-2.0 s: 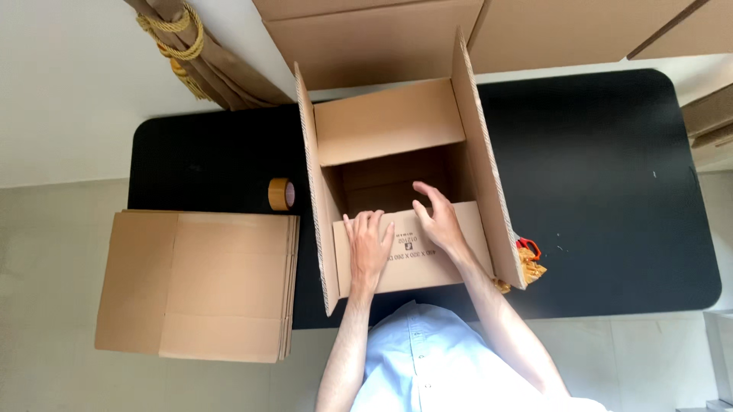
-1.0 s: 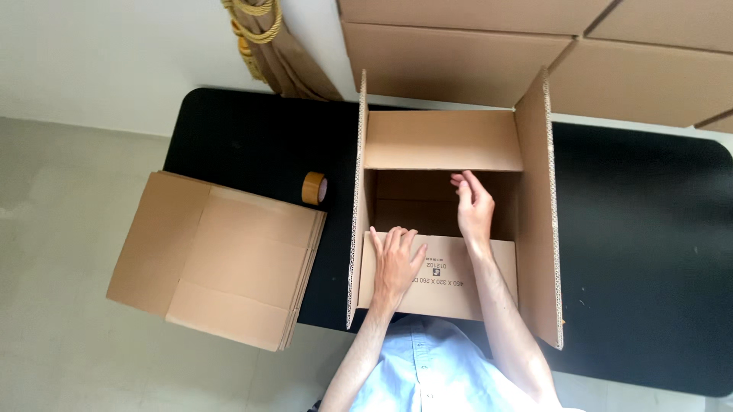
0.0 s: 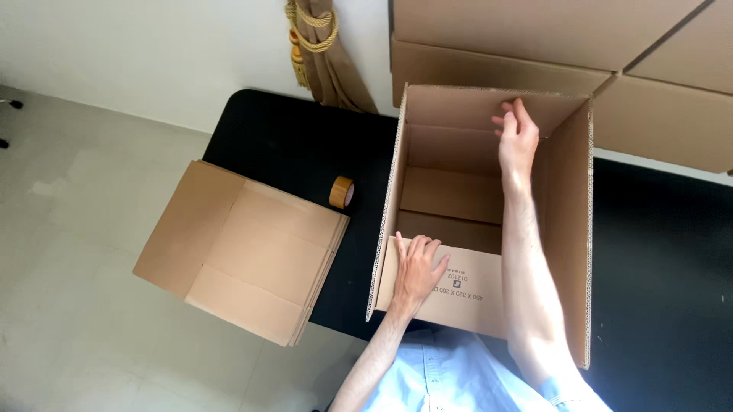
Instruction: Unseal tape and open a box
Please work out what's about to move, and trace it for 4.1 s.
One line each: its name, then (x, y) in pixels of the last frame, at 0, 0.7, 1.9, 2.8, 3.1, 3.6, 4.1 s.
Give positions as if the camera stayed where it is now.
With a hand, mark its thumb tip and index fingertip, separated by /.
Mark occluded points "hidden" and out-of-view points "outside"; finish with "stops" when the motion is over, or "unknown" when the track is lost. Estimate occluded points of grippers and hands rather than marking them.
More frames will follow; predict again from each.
large cardboard box: (481, 215) (479, 212) (483, 228) (485, 237) (485, 242) (491, 231) (469, 224)
left hand: (448, 257)/(439, 244) (448, 256)/(439, 242) (452, 282)/(445, 262) (459, 350)/(450, 345) (472, 357)/(466, 340) (601, 409)/(575, 365) (558, 360)/(549, 357)
right hand: (508, 115)/(518, 101) (471, 244)/(474, 243) (473, 307)/(500, 281) (485, 351)/(523, 357) (506, 367)/(532, 354) (578, 383)/(603, 361) (555, 366)/(565, 342)

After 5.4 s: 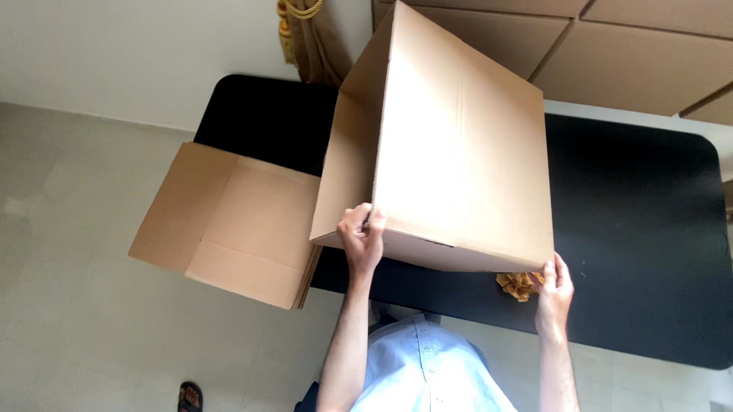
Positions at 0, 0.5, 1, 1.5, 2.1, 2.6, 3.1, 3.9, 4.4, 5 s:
large cardboard box: (435, 154) (462, 162) (446, 168) (441, 171) (433, 159) (474, 147) (481, 146) (451, 147) stops
strip of yellow-brown packing tape: hidden hidden hidden hidden hidden (542, 152) (499, 143) (449, 147) stops
left hand: (380, 212)/(379, 231) (372, 219)/(361, 236) (339, 231)/(340, 232) (335, 234)/(332, 229) (320, 225)/(322, 221) (338, 228)/(349, 224) (359, 241)/(369, 240) (354, 244)/(359, 239) (330, 231)/(354, 212) (379, 184)/(369, 160)
right hand: (550, 264)/(553, 252) (570, 273)/(570, 263) (546, 266)/(548, 256) (550, 270)/(532, 254) (538, 263)/(543, 239) (462, 263)/(465, 239) (512, 252)/(507, 238) (499, 260)/(512, 242) (499, 264)/(511, 246) (530, 212)/(538, 190)

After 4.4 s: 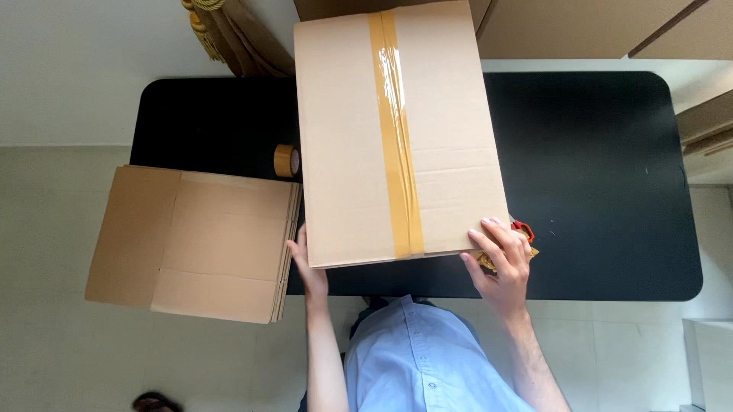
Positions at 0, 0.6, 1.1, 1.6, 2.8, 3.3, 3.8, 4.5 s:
large cardboard box: (399, 135) (397, 141) (410, 142) (418, 146) (416, 127) (407, 129) stops
strip of yellow-brown packing tape: (395, 135) (395, 141) (404, 142) (413, 152) (418, 229) (411, 228) (397, 227) (397, 227)
left hand: (285, 245)/(310, 218) (320, 194)/(308, 166) (316, 231)/(302, 189) (327, 248)/(311, 201) (345, 242)/(324, 216) (321, 252)/(299, 202) (361, 230)/(357, 223) (360, 234)/(359, 226)
right hand: (462, 252)/(471, 234) (483, 197)/(490, 169) (488, 254)/(507, 206) (476, 259)/(501, 219) (470, 245)/(483, 219) (525, 237)/(520, 222) (404, 224)/(391, 211) (407, 234)/(395, 224)

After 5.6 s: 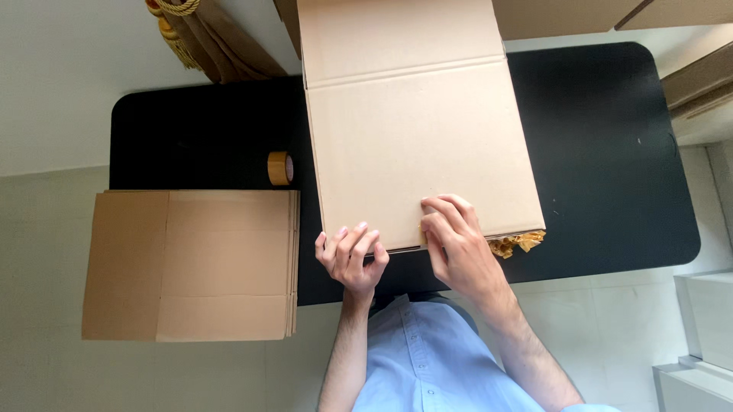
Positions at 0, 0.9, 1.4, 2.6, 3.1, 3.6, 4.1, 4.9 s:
left hand: (381, 242)/(379, 234) (382, 244)/(379, 234) (384, 247)/(380, 236) (383, 246)/(379, 235) (383, 243)/(379, 232) (383, 240)/(380, 230) (386, 239)/(382, 229) (399, 243)/(379, 224)
right hand: (429, 234)/(420, 230) (446, 239)/(452, 226) (447, 240)/(451, 235) (444, 238)/(449, 227) (449, 232)/(451, 222) (452, 223)/(453, 225) (447, 232)/(446, 234) (432, 238)/(451, 226)

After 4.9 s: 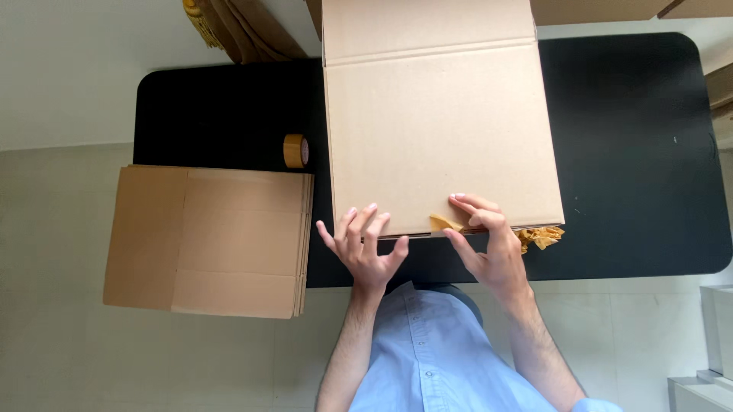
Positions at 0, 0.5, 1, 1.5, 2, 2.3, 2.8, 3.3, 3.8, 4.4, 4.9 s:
strip of yellow-brown packing tape: (444, 224) (433, 228) (429, 239) (430, 247) (437, 249) (438, 249) (446, 254) (440, 254) (445, 248) (454, 245) (460, 241)
left hand: (409, 236)/(389, 216) (416, 237)/(415, 225) (413, 237)/(410, 226) (415, 236)/(409, 223) (417, 237)/(411, 222) (419, 238)/(412, 223) (423, 239)/(418, 225) (422, 234)/(414, 218) (416, 229)/(410, 210) (385, 245)/(330, 228) (381, 238)/(337, 222)
right hand: (442, 233)/(463, 222) (437, 227)/(430, 223) (433, 242)/(428, 240) (432, 255)/(430, 253) (435, 259)/(432, 257) (435, 260)/(433, 258) (446, 265)/(442, 262) (439, 271)/(434, 270) (439, 265)/(455, 273) (445, 254)/(483, 239) (459, 245)/(461, 247)

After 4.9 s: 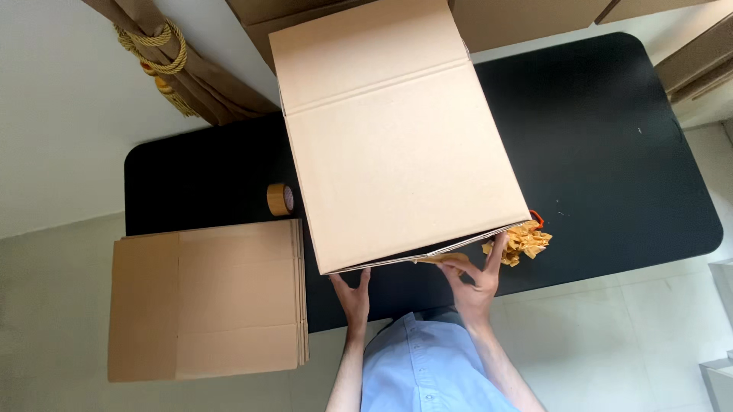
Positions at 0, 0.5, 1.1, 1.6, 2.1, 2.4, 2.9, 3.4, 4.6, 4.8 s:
large cardboard box: (395, 137) (409, 122) (424, 113) (437, 113) (416, 119) (413, 144) (416, 228) (404, 205) (400, 193) (399, 191)
strip of yellow-brown packing tape: (444, 259) (480, 222) (501, 209) (502, 213) (492, 226) (461, 256) (420, 255) (399, 210) stops
left hand: (371, 268)/(326, 258) (380, 254)/(349, 233) (437, 255)/(388, 223) (438, 237)/(388, 213) (417, 242)/(379, 229) (386, 267)/(340, 249) (336, 262)/(287, 240) (317, 177)/(274, 159) (357, 173)/(367, 144) (357, 171)/(367, 142)
right hand: (445, 262)/(446, 265) (467, 231)/(474, 228) (492, 222)/(499, 219) (500, 228)/(509, 221) (555, 167)/(531, 154) (533, 210)/(528, 186) (515, 228)/(533, 172) (491, 167)/(508, 121) (378, 112)/(377, 103) (389, 107)/(381, 104)

